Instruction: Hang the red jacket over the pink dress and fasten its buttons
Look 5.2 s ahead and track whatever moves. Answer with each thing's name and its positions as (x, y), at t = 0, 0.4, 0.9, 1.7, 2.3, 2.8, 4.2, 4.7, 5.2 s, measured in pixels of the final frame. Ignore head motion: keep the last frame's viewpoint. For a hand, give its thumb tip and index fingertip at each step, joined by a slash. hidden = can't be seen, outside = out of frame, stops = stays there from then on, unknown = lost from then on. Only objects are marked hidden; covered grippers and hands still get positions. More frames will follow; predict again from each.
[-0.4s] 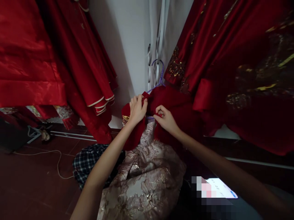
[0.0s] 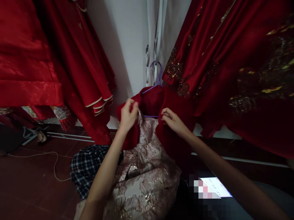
red jacket with jeweled buttons: (166, 116) (161, 114) (158, 116) (157, 115) (158, 115) (159, 117) (154, 119) stops
left hand: (140, 105)/(139, 109) (159, 118)/(156, 118) (149, 123)/(147, 120) (154, 125)/(155, 122) (154, 127)/(156, 123) (142, 139)/(143, 126) (147, 147)/(150, 133) (150, 128)/(152, 124) (146, 129)/(146, 130)
right hand: (162, 118)/(163, 116) (159, 117)/(159, 115) (157, 123)/(156, 117) (157, 122)/(153, 115) (155, 122)/(152, 114) (160, 149)/(166, 137) (156, 135)/(159, 124) (158, 135)/(155, 131) (154, 141)/(151, 135)

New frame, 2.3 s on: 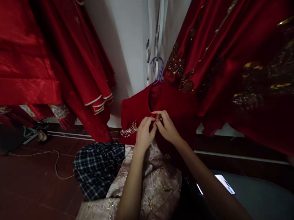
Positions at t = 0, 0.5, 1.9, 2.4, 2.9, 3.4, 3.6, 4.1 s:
red jacket with jeweled buttons: (160, 113) (160, 116) (155, 117) stops
left hand: (155, 125)/(158, 122) (143, 138)/(144, 125) (149, 146)/(151, 132) (151, 127)/(153, 123) (147, 127)/(147, 128) (143, 131)/(143, 129) stops
right hand: (157, 121)/(153, 112) (161, 147)/(168, 135) (157, 134)/(160, 123) (159, 134)/(156, 130) (156, 140)/(152, 134) (150, 133)/(150, 128) (146, 132)/(148, 128) (146, 133)/(146, 129)

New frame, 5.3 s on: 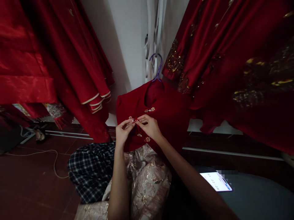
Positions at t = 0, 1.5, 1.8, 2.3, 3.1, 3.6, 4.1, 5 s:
left hand: (134, 125)/(132, 120) (133, 131)/(136, 131) (138, 141)/(141, 136) (139, 137)/(140, 136) (143, 136)/(145, 134) (143, 137)/(143, 135) (143, 135)/(142, 134) (139, 139)/(139, 135)
right hand: (137, 122)/(138, 120) (151, 129)/(150, 127) (153, 142)/(153, 139) (149, 149)/(152, 142) (161, 122)/(164, 119) (146, 133)/(146, 130) (146, 133)/(145, 130) (153, 127)/(156, 122)

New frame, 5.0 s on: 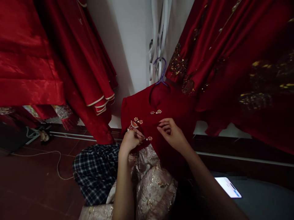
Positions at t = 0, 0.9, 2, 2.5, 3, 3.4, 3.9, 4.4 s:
left hand: (143, 141)/(143, 137) (148, 143)/(147, 139) (146, 143)/(147, 141) (141, 125)/(141, 125) (141, 124)/(138, 123) (159, 116)/(158, 113) (159, 113)/(158, 113) (151, 112)/(153, 109)
right hand: (158, 129)/(160, 124) (151, 143)/(151, 140) (150, 142)/(150, 140) (157, 141)/(155, 142) (157, 145)/(156, 145) (164, 153)/(161, 151) (159, 138)/(158, 136) (160, 102)/(170, 98)

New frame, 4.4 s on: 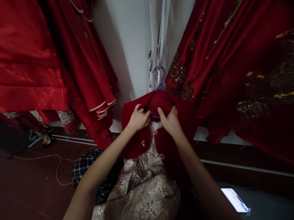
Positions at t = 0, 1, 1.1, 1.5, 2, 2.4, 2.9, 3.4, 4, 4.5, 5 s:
red jacket with jeweled buttons: (158, 122) (152, 114) (147, 115) (125, 141) (122, 143) stops
pink brocade dress: (145, 183) (145, 183) (145, 183) (152, 166) (154, 168) (152, 170) (157, 171) (159, 174) (159, 175) (160, 173) (160, 172)
purple clothes hanger: (160, 97) (160, 97) (160, 97) (160, 97) (160, 97) (160, 97) (160, 97) (162, 105) (162, 105) (161, 105) (165, 103)
left hand: (150, 117)/(152, 115) (122, 110)/(123, 111) (121, 113)/(122, 113) (127, 148)/(123, 144) (135, 104)/(136, 104) (126, 118)/(126, 119) (160, 129)/(157, 129) (160, 132)/(159, 129) (161, 132)/(159, 129) (170, 133)/(169, 132) (127, 119)/(127, 118)

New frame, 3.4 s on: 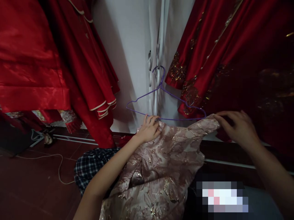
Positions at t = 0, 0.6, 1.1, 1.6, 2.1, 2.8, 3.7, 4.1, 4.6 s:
red jacket with jeweled buttons: (124, 141) (124, 141) (124, 141) (124, 141) (124, 141) (124, 141) (124, 132) (130, 122) (140, 125)
pink brocade dress: (158, 171) (158, 172) (160, 170) (160, 169) (160, 168) (160, 167) (160, 164) (160, 168) (162, 167)
left hand: (160, 130)/(159, 127) (161, 131)/(159, 127) (169, 131)/(169, 130) (128, 118)/(128, 117) (128, 119)/(128, 118) (136, 106)/(137, 106) (127, 113)/(128, 113) (145, 92)/(146, 94) (148, 94)/(147, 96)
right hand: (217, 119)/(214, 116) (219, 113)/(213, 110) (192, 103)/(190, 103) (197, 99)/(193, 100) (198, 98)/(194, 99) (198, 99)/(194, 101) (197, 100)/(194, 102) (194, 102)/(195, 103) (198, 102)/(197, 104)

